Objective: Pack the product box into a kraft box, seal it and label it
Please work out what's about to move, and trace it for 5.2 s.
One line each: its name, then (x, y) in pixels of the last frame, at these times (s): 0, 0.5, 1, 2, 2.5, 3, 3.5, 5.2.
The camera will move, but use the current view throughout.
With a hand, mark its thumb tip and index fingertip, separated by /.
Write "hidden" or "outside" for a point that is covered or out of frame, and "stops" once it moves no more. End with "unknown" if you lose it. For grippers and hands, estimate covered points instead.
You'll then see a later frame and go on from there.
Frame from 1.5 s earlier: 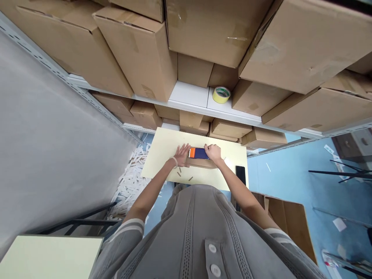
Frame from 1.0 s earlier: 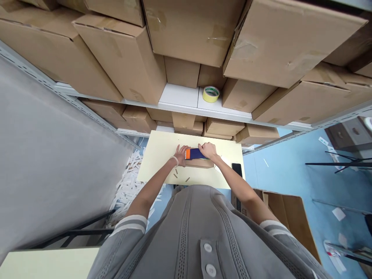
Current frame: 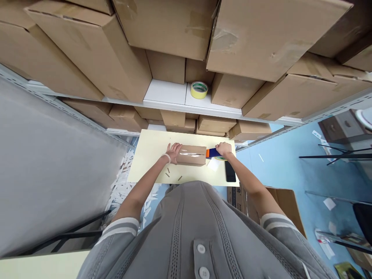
orange and blue tape dispenser: (215, 153) (219, 159) (221, 146) (169, 95) stops
right hand: (218, 145)/(220, 148) (220, 152)/(222, 154) (227, 138)/(223, 145) (166, 99)/(173, 93) (208, 164)/(209, 163) (202, 164)/(210, 152) (199, 161)/(203, 152) (202, 159)/(204, 154)

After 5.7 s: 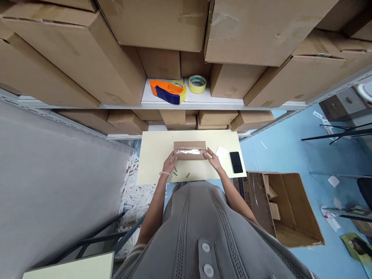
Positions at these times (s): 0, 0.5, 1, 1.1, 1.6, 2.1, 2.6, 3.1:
small kraft box: (190, 150) (191, 152) (190, 149) (190, 147) (189, 141) stops
left hand: (177, 157)/(175, 152) (178, 159)/(176, 154) (176, 150)/(175, 149) (175, 148)/(175, 146) (175, 143)/(174, 141) (184, 143)/(182, 135) (226, 161)/(221, 152) (222, 159)/(221, 154)
right hand: (205, 154)/(207, 148) (206, 155)/(205, 151) (205, 143)/(205, 148) (204, 143)/(203, 142) (204, 140)/(203, 136) (209, 148)/(208, 144) (229, 174)/(228, 171) (232, 173)/(229, 172)

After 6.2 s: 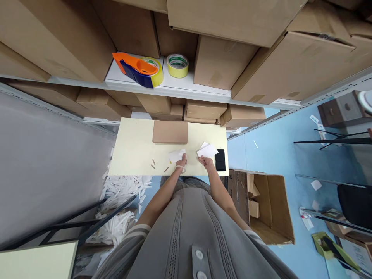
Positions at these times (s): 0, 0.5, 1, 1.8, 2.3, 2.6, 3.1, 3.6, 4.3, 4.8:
white label with yellow corner: (177, 156) (177, 154) (163, 140) (127, 142) (128, 143) (126, 142) (144, 142) (145, 151) (121, 147) (84, 158)
white label backing sheet: hidden hidden hidden hidden hidden hidden hidden hidden (148, 145) (156, 137)
left hand: (186, 154)/(187, 161) (189, 160)/(187, 165) (163, 150)/(161, 138) (135, 147)/(132, 137) (134, 147)/(132, 137) (134, 147)/(131, 137) (146, 150)/(141, 141) (150, 154)/(155, 156) (101, 148)/(108, 148) (49, 174)/(56, 173)
right hand: (198, 155)/(201, 157) (200, 150)/(195, 154) (175, 151)/(177, 152) (155, 152)/(156, 153) (154, 153)/(156, 155) (154, 153)/(157, 154) (154, 152)/(156, 152) (151, 155)/(154, 155) (164, 150)/(162, 151) (168, 135)/(168, 137)

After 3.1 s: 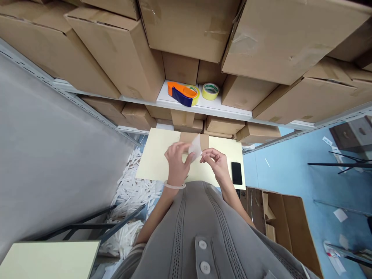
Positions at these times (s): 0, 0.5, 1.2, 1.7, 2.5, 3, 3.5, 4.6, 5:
white label with yellow corner: (195, 146) (195, 153) (175, 150) (140, 156) (80, 193) (145, 157) (168, 153) (193, 139) (194, 141)
white label backing sheet: hidden hidden (194, 150) (198, 144) (95, 143) hidden hidden hidden hidden
left hand: (197, 152)/(191, 146) (200, 156)/(202, 158) (161, 149)/(163, 149) (118, 166)/(120, 166) (62, 207)/(66, 206) (144, 157)/(142, 156) (158, 150)/(156, 149) (185, 140)/(184, 142) (186, 141)/(185, 143)
right hand: (203, 155)/(202, 156) (201, 156)/(201, 157) (206, 155)/(205, 155) (209, 143)/(208, 144) (125, 165)/(114, 147) (151, 168)/(149, 164) (180, 156)/(179, 155) (202, 140)/(203, 143) (203, 142)/(203, 144)

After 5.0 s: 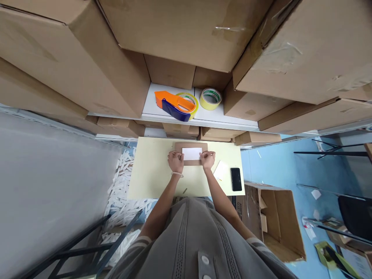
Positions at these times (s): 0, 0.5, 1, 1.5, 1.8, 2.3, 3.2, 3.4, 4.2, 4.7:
small kraft box: (191, 153) (191, 153) (191, 153) (202, 156) (212, 164) (243, 193) (308, 278) outside outside hidden
white label with yellow corner: (192, 153) (192, 154) (192, 153) (202, 157) (213, 166) (246, 198) outside outside hidden hidden
left hand: (183, 155)/(182, 157) (182, 155)/(174, 153) (183, 155)/(179, 153) (191, 159)/(186, 152) (201, 170)/(194, 163) (230, 200)/(221, 188) outside/(287, 257) outside/(308, 270) (314, 278)/(295, 252) outside
right hand: (202, 154)/(203, 156) (200, 154)/(206, 156) (201, 155)/(203, 157) (215, 158)/(219, 157) (228, 166)/(231, 163) (266, 205)/(267, 198) outside outside outside (323, 271)/(320, 254)

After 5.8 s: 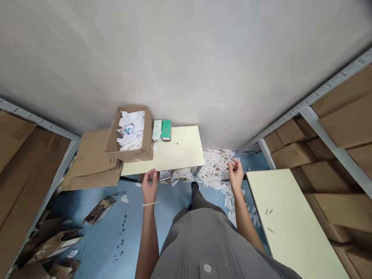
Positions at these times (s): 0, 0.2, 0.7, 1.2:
left hand: (157, 174)/(155, 171) (156, 163)/(155, 160) (127, 152)/(128, 152) (139, 142)/(142, 141)
right hand: (231, 165)/(233, 160) (220, 144)/(221, 140) (194, 140)/(196, 136) (161, 138)/(167, 135)

